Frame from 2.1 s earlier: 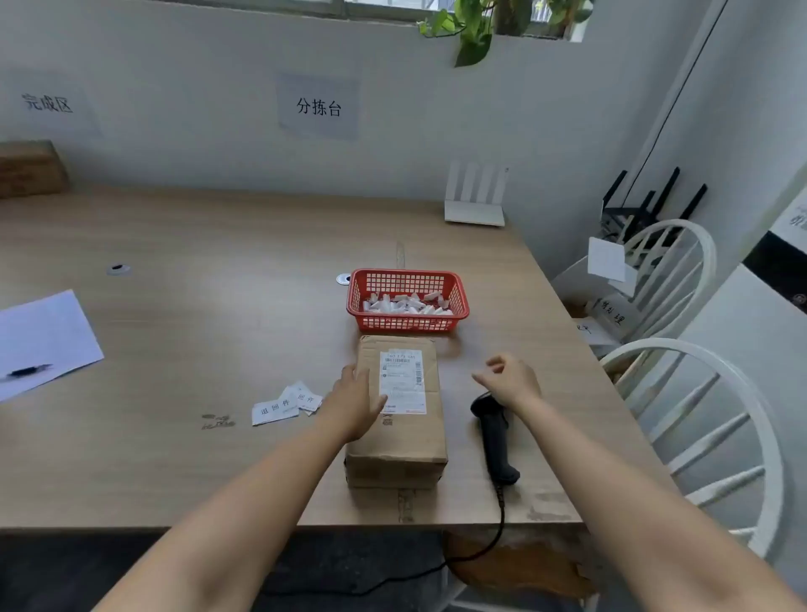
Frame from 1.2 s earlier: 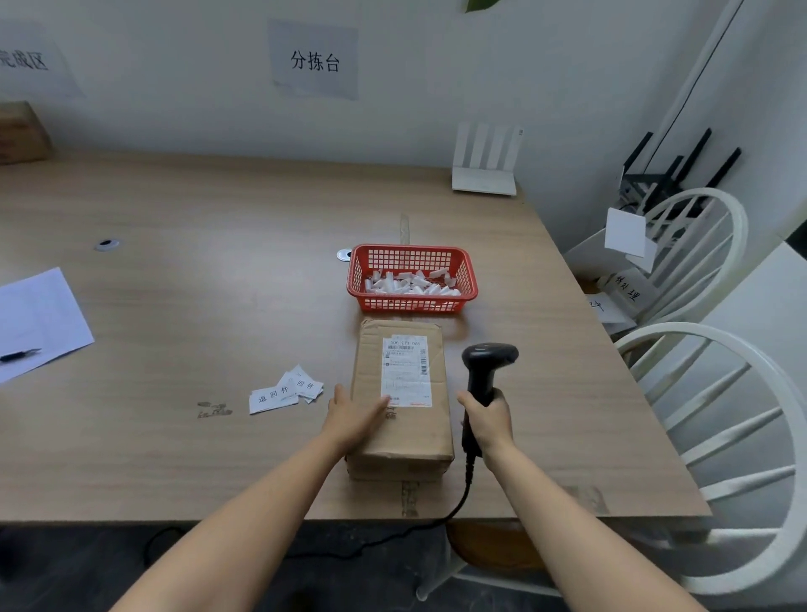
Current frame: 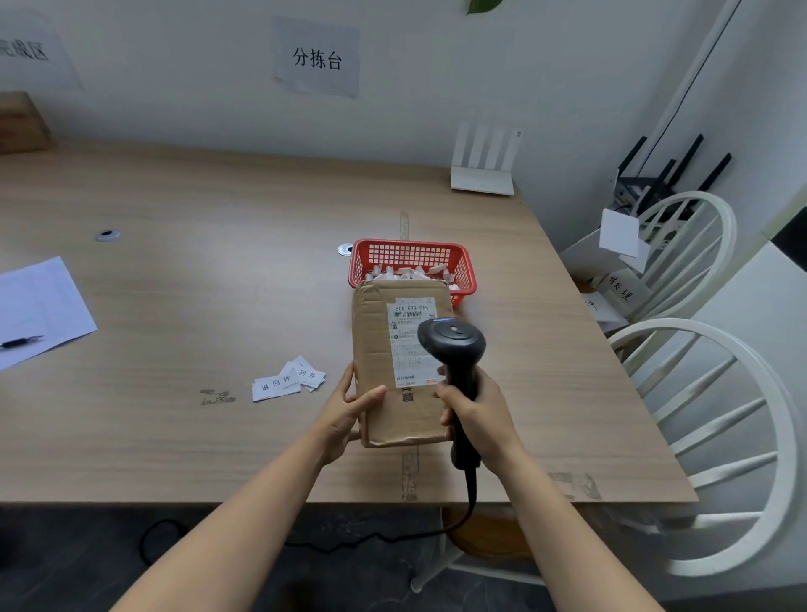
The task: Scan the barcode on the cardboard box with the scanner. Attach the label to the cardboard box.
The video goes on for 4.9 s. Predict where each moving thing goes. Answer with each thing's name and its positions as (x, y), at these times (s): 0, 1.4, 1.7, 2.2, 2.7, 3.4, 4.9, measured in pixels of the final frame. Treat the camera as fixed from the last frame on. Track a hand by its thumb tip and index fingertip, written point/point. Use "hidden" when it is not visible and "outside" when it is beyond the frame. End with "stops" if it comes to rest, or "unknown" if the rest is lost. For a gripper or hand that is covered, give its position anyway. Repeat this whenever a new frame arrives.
cardboard box: (403, 362) (413, 381) stops
black barcode scanner: (459, 379) (508, 404) (508, 412) (502, 406) (492, 408) stops
small white sticker label: hidden hidden hidden hidden (300, 369) (304, 377) (293, 250)
left hand: (391, 391)/(370, 359) (393, 390)/(369, 363) (414, 414)/(390, 362) (358, 407)/(341, 386) (292, 376)/(287, 366) (292, 381)/(294, 370) (296, 256)/(302, 256)
right hand: (436, 387)/(438, 379) (484, 404)/(505, 398) (487, 425)/(519, 412) (481, 388)/(508, 379) (302, 368)/(309, 361) (312, 384)/(322, 373) (294, 255)/(299, 247)

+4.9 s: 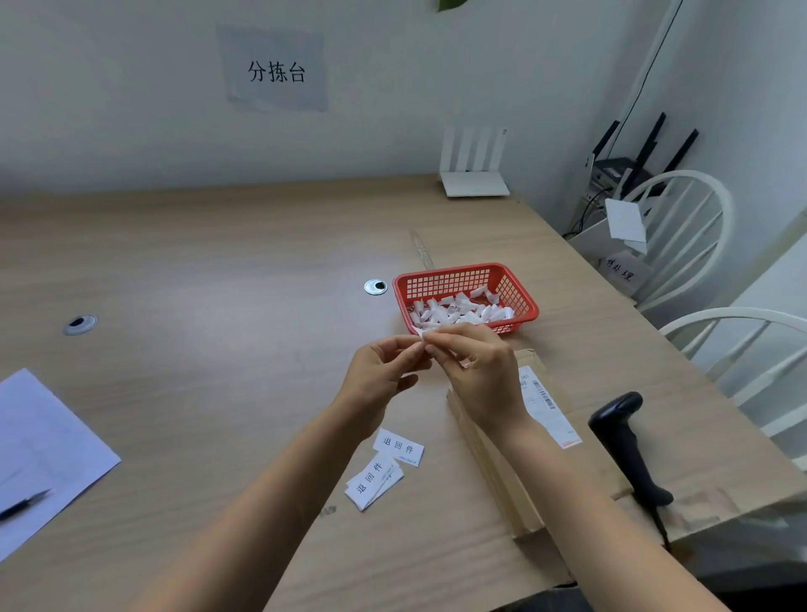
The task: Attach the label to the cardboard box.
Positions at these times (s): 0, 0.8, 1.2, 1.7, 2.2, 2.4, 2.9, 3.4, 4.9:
small white sticker label: (422, 337) (434, 336) (432, 336) (429, 341) (434, 349) (433, 350) (435, 351) (438, 354) (449, 339)
left hand: (426, 343)/(438, 343) (437, 333)/(451, 341) (433, 331)/(449, 339) (426, 332)/(438, 336) (429, 332)/(438, 327) (428, 330)/(441, 327) (431, 329)/(442, 329) (434, 331)/(445, 333) (427, 338)/(436, 345)
right hand: (428, 344)/(425, 330) (442, 337)/(437, 320) (437, 335)/(434, 320) (431, 337)/(429, 338) (437, 334)/(432, 317) (433, 337)/(429, 317) (433, 339)/(428, 322) (437, 340)/(432, 327) (474, 321)/(469, 322)

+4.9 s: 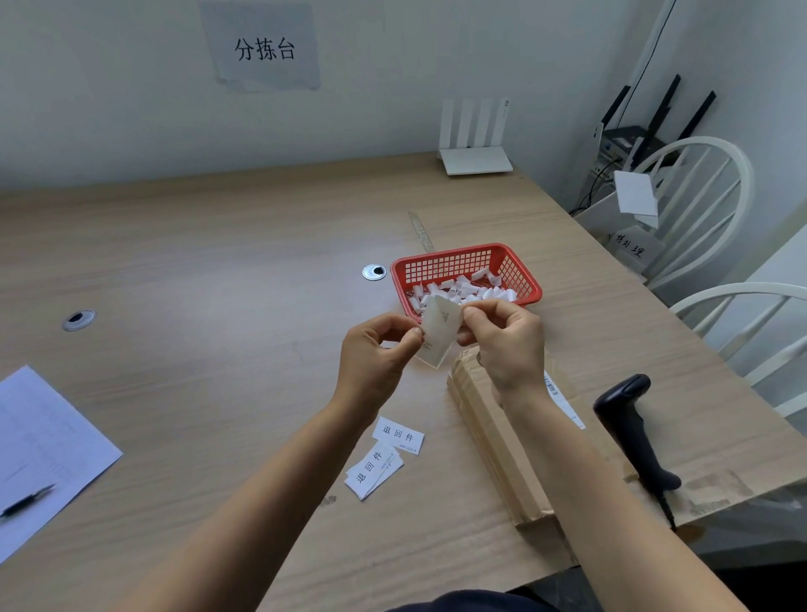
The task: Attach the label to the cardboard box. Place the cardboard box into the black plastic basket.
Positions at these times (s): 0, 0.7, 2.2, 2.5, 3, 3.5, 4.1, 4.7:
cardboard box: (530, 435) (530, 435) (530, 435) (530, 435) (530, 435) (529, 432) (589, 419) outside
small white sticker label: (440, 328) (577, 258) (510, 324) (503, 342) (501, 348) (501, 348) (600, 319) outside
label backing paper: (427, 346) (452, 275) hidden hidden hidden hidden hidden hidden
left hand: (418, 327)/(427, 335) (450, 282)/(457, 281) (495, 326)/(483, 318) (495, 343)/(481, 342) (462, 353)/(440, 350) (543, 459)/(481, 391) (594, 454)/(556, 354) outside
right hand: (467, 308)/(461, 310) (601, 264)/(600, 261) (523, 316)/(524, 316) (511, 333)/(515, 332) (539, 342)/(539, 337) (551, 450)/(560, 387) (612, 449)/(653, 381) outside

